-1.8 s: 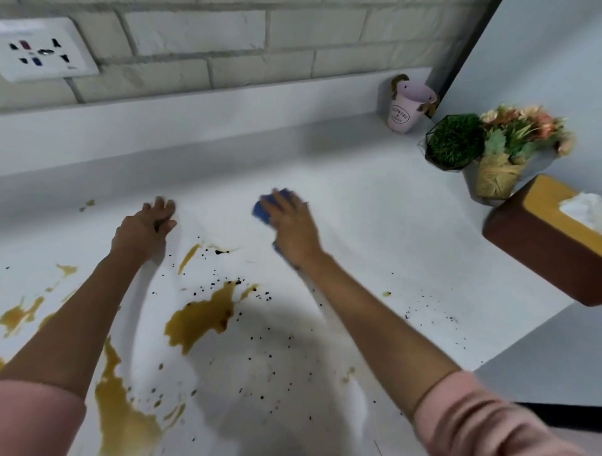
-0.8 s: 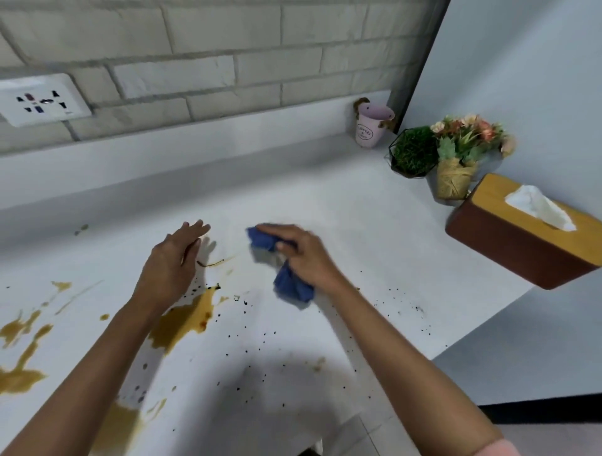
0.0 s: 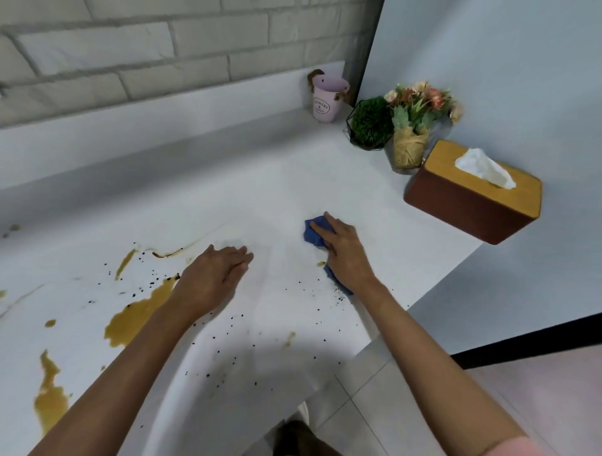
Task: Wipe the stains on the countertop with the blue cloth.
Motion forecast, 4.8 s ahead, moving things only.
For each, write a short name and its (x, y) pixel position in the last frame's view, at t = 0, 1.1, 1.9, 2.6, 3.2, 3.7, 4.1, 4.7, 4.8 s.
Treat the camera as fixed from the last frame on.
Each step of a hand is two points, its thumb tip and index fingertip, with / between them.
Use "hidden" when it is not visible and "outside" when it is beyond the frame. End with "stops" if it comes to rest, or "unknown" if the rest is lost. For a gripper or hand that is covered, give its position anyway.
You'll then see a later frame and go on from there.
blue cloth: (317, 235) (315, 269) (301, 256) (260, 264) (291, 275) (291, 282) (246, 268) (190, 267) (225, 247)
left hand: (244, 261)/(253, 252) (237, 257)/(237, 256) (223, 266)/(237, 252) (225, 269)/(234, 253) (223, 270)/(231, 253) (222, 270)/(232, 254) (187, 262)/(196, 248) (80, 277)/(84, 262) (80, 278)/(84, 261)
right hand: (335, 254)/(318, 223) (333, 304)/(318, 257) (317, 294)/(306, 239) (278, 295)/(260, 245) (321, 297)/(292, 259) (320, 298)/(288, 268) (271, 286)/(238, 258) (225, 276)/(188, 257) (253, 252)/(222, 234)

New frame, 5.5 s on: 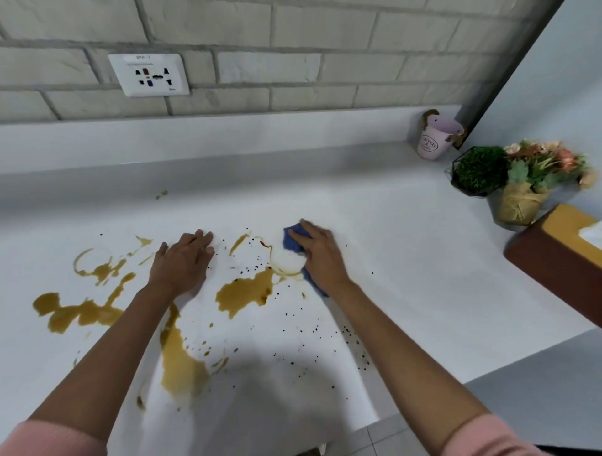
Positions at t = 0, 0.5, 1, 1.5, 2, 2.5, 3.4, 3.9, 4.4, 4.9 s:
blue cloth: (294, 242) (394, 273) (297, 257) (393, 285) (416, 311) (277, 303) (246, 290) (416, 306) (274, 289) (287, 263)
right hand: (309, 256)/(292, 228) (398, 256)/(379, 234) (315, 271)/(296, 243) (389, 253)/(379, 229) (433, 332)/(427, 302) (292, 336)/(281, 288) (253, 324)/(257, 268) (422, 321)/(421, 293) (285, 322)/(280, 274) (282, 299)/(295, 242)

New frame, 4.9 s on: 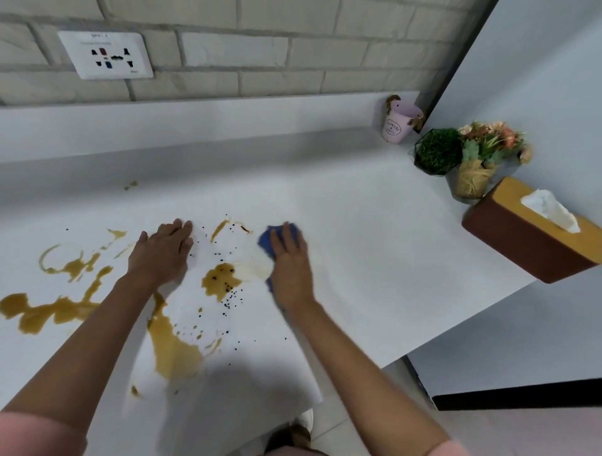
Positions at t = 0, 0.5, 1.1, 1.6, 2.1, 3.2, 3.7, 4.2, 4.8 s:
blue cloth: (270, 244) (275, 237) (239, 240) (230, 245) (231, 248) (216, 277) (217, 277) (237, 211) (213, 217)
left hand: (185, 237)/(187, 220) (184, 237)/(187, 219) (178, 237)/(185, 218) (177, 237)/(184, 218) (178, 239)/(185, 217) (180, 237)/(184, 218) (182, 237)/(185, 219) (124, 231)/(127, 209) (45, 238)/(42, 242)
right hand: (267, 280)/(276, 224) (277, 264)/(280, 215) (249, 265)/(244, 219) (241, 273)/(231, 225) (245, 271)/(231, 231) (247, 305)/(221, 267) (245, 303)/(218, 266) (250, 225)/(236, 192) (230, 237)/(212, 208)

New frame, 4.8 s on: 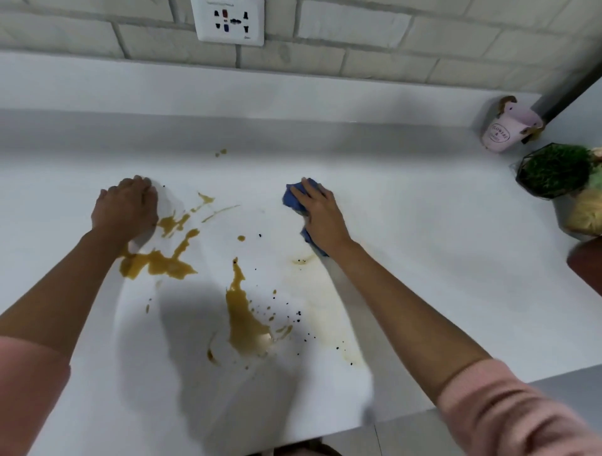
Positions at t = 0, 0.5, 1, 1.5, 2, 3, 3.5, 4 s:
blue cloth: (295, 200) (357, 252) (284, 239) (420, 272) (315, 238) (327, 302) (286, 282) (307, 205)
left hand: (147, 192)/(143, 194) (149, 188)/(141, 185) (150, 188)/(142, 185) (152, 196)/(143, 190) (158, 207)/(151, 188) (155, 192)/(143, 191) (149, 195)/(143, 185) (149, 193)/(146, 179)
right hand: (308, 224)/(296, 191) (376, 245)/(347, 215) (305, 257)/(289, 229) (435, 266)/(425, 238) (331, 270)/(319, 229) (346, 331)/(336, 289) (305, 275)/(289, 240) (303, 212)/(305, 193)

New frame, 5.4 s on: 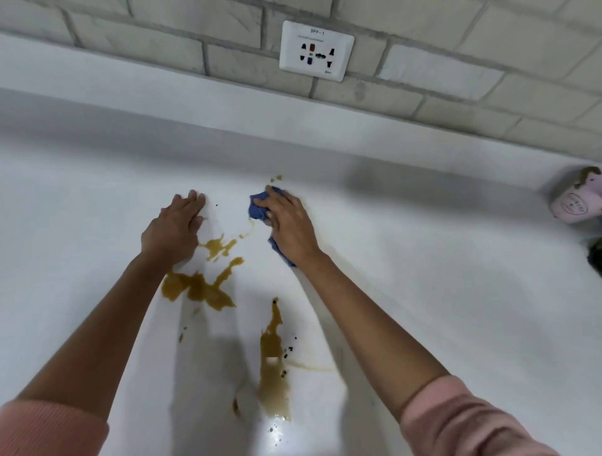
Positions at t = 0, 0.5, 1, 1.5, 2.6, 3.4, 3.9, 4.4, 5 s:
blue cloth: (262, 210) (279, 203) (308, 191) (285, 208) (233, 234) (239, 256) (229, 282) (195, 284) (146, 273)
left hand: (197, 216)/(201, 193) (197, 215)/(201, 192) (198, 214)/(200, 190) (198, 214)/(199, 190) (191, 213)/(193, 190) (153, 227)/(153, 212) (153, 226)/(154, 213) (151, 228)/(152, 213) (123, 269)/(121, 245)
right hand: (265, 216)/(264, 207) (280, 210)/(281, 204) (317, 193)/(308, 179) (300, 209)/(281, 201) (245, 242)/(236, 238) (269, 253)/(239, 250) (263, 279)/(230, 279) (223, 281)/(191, 277) (168, 265)/(144, 264)

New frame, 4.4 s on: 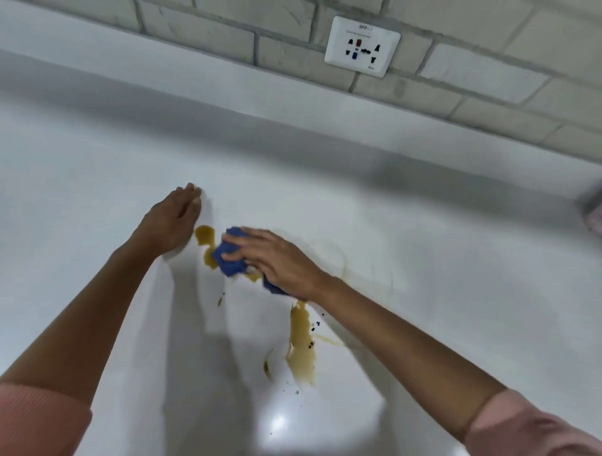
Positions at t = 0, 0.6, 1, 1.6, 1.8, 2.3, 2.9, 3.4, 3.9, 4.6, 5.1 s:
blue cloth: (233, 256) (192, 240) (248, 227) (227, 254) (233, 317) (228, 323) (234, 335) (382, 287) (293, 280) (239, 256) (307, 282)
left hand: (198, 201)/(199, 188) (172, 235)/(170, 215) (172, 231)/(172, 213) (173, 230)/(172, 214) (173, 229)/(172, 213) (175, 230)/(172, 214) (175, 231)/(173, 214) (177, 230)/(176, 218) (181, 233)/(173, 219) stops
right hand: (258, 256)/(230, 249) (211, 235)/(190, 232) (270, 227)/(249, 225) (249, 256)/(230, 253) (257, 314)/(238, 319) (267, 323)/(234, 327) (271, 332)/(240, 333) (390, 263)/(379, 244) (316, 292)/(291, 266) (252, 267)/(240, 244) (315, 245)/(305, 223)

